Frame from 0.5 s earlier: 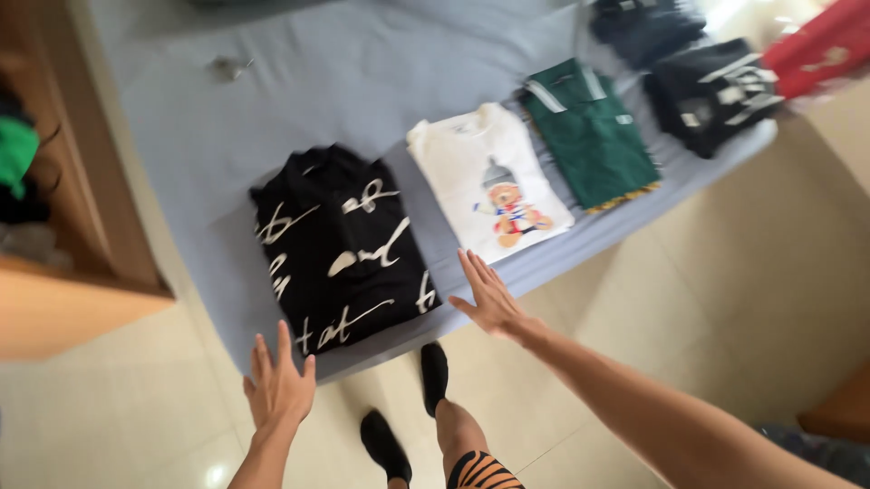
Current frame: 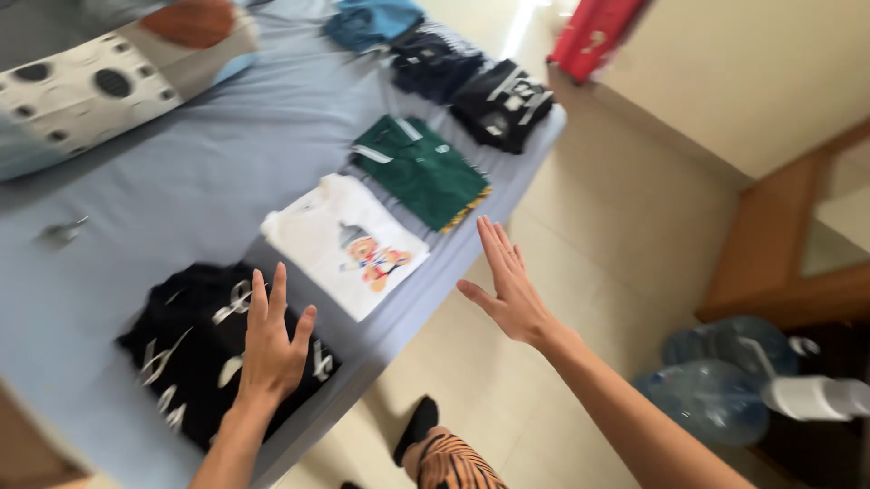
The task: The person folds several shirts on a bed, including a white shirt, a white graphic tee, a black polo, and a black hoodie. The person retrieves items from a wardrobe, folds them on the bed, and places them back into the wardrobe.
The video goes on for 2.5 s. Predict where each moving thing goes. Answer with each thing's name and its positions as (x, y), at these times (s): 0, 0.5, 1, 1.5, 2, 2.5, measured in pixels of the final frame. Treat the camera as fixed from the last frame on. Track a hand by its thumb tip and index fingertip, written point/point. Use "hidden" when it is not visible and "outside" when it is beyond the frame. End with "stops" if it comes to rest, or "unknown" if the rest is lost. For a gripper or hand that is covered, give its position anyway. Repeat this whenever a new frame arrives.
left hand: (313, 311)/(280, 267) (518, 103)/(526, 107) outside/(617, 2) outside outside outside
right hand: (456, 281)/(477, 217) (754, 211)/(714, 192) (804, 87)/(770, 89) outside/(844, 51) outside outside

